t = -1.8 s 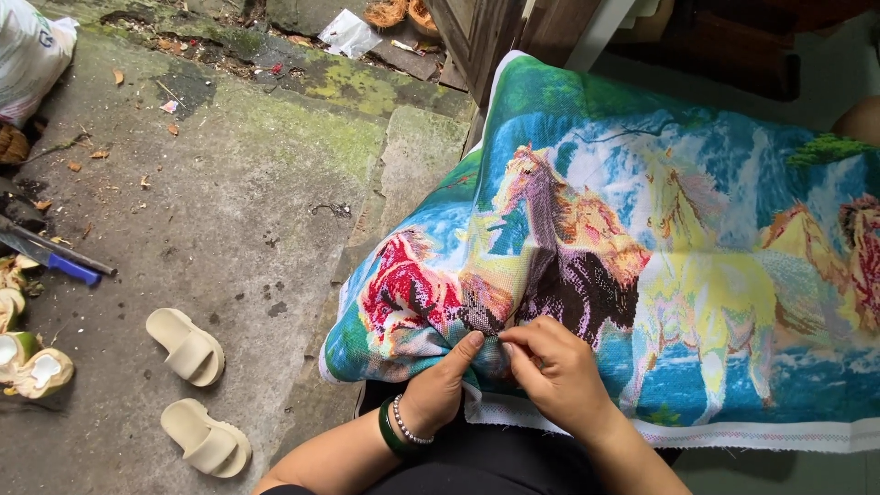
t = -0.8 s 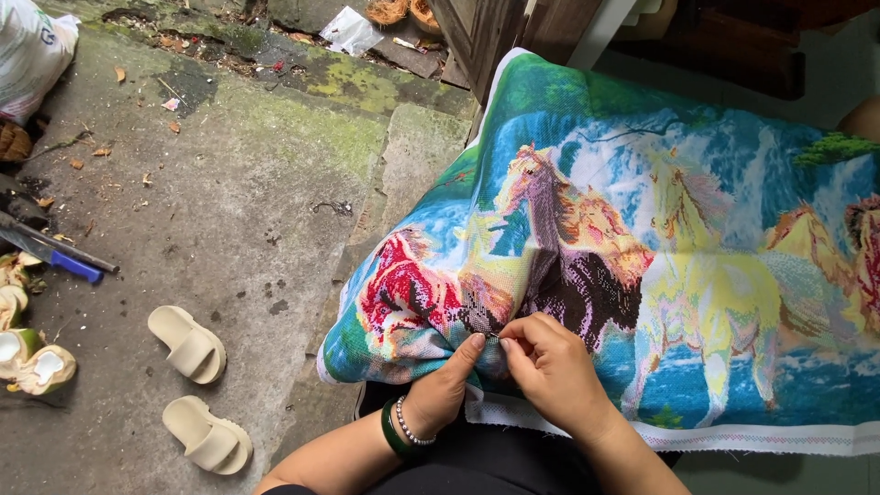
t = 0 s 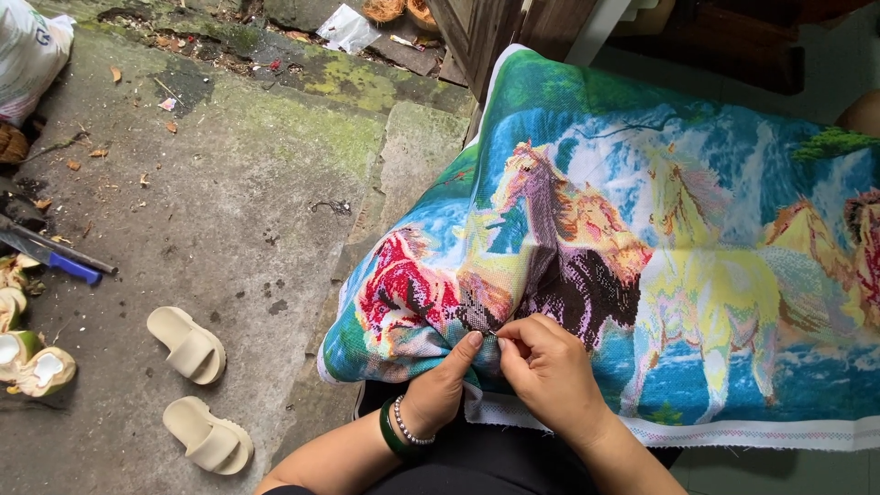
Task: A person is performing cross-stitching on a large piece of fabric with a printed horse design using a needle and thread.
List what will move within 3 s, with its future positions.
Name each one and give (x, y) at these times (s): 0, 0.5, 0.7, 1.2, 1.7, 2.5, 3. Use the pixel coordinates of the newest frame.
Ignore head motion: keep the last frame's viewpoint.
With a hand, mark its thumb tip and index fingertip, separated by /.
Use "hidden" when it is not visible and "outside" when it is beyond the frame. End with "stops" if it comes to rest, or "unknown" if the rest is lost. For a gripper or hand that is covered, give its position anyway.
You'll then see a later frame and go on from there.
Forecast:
left hand: (476, 331)/(489, 309) (477, 334)/(498, 322) (477, 333)/(500, 319) (477, 331)/(494, 324) (476, 331)/(490, 318) (476, 332)/(492, 316) (478, 333)/(496, 329)

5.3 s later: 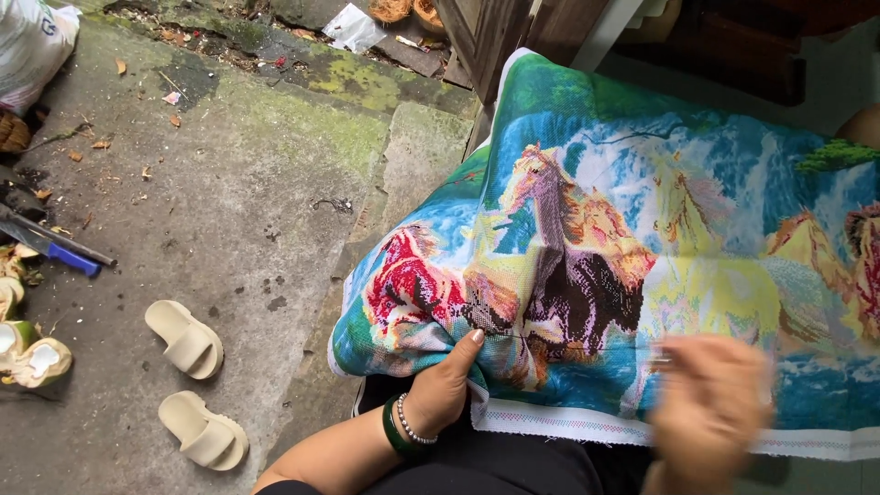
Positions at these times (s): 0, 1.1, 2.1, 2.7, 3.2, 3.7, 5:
needle with dark thread: (657, 357) (503, 339) (501, 336) (488, 341) hidden hidden (497, 335)
left hand: (477, 331)/(486, 326) (489, 338)/(501, 316) (485, 335)/(501, 329) (486, 360)/(508, 342) (479, 323)/(490, 327) (475, 343)/(481, 318) (481, 331)/(502, 315)
right hand: (692, 357)/(673, 350) (514, 348)/(508, 339) (510, 337)/(507, 341) (501, 371)/(492, 361) unknown

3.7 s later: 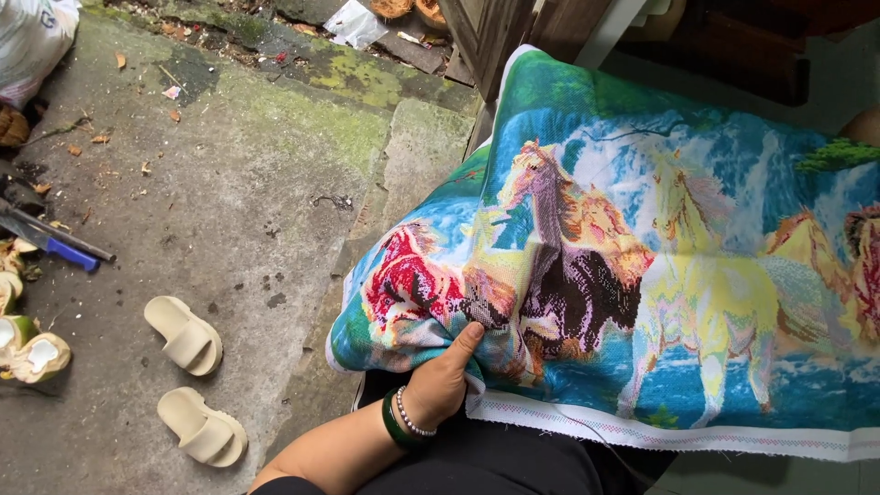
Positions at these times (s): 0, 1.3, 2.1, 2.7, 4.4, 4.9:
left hand: (472, 344)/(478, 319) (478, 333)/(499, 317) (481, 336)/(504, 326) (480, 333)/(501, 319) (471, 337)/(497, 316) (484, 341)/(496, 336)
right hand: (711, 467)/(690, 452) (506, 343)/(502, 340) (507, 336)/(501, 341) (503, 335)/(500, 339) (495, 345)/(483, 334) unknown

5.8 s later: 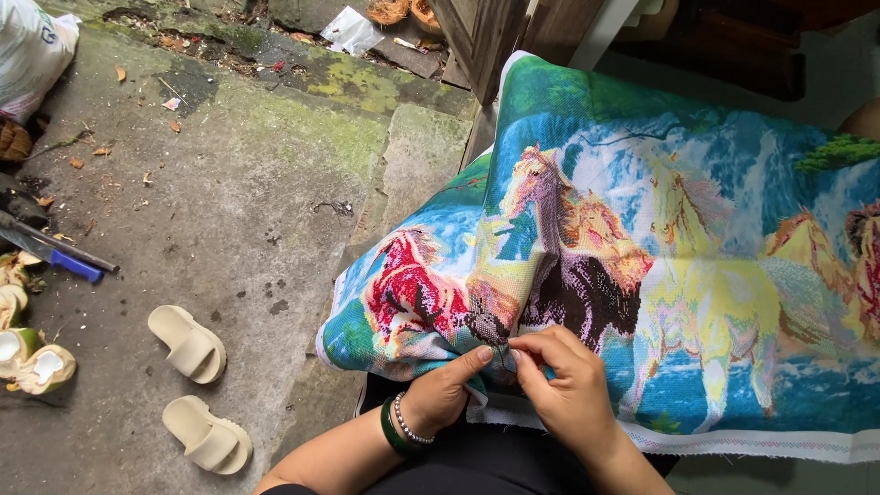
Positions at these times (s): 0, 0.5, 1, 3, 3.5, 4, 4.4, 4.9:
horse-print cross-stitch fabric: (613, 260) (615, 260) (612, 260) (611, 261) (612, 261) (591, 255) stops
needle with dark thread: (505, 344) (503, 343) (500, 341) hidden (649, 262) (615, 240) (615, 243) (617, 250)
left hand: (487, 347)/(512, 342) (488, 348)/(511, 336) (485, 345)/(507, 333) (484, 342)/(488, 334) (464, 332)/(471, 325) (385, 403)/(382, 417) (414, 360)/(429, 329) (480, 394)/(479, 338)

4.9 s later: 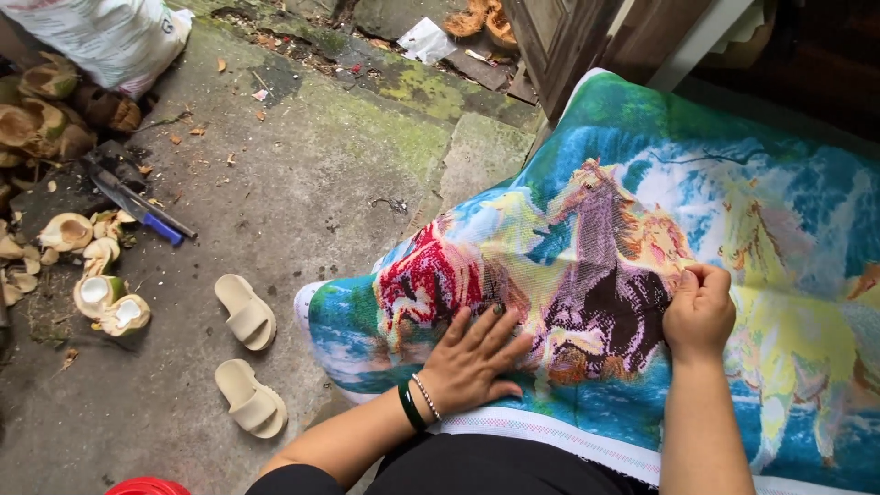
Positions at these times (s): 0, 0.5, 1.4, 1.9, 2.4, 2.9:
horse-print cross-stitch fabric: (652, 278) (641, 277) (645, 276) (640, 268) (635, 267) (642, 273)
left hand: (523, 391)/(529, 335) (550, 410)/(574, 373) (344, 233)/(336, 225) (322, 224)/(324, 230) (287, 172)/(349, 163) (291, 171)/(325, 138)

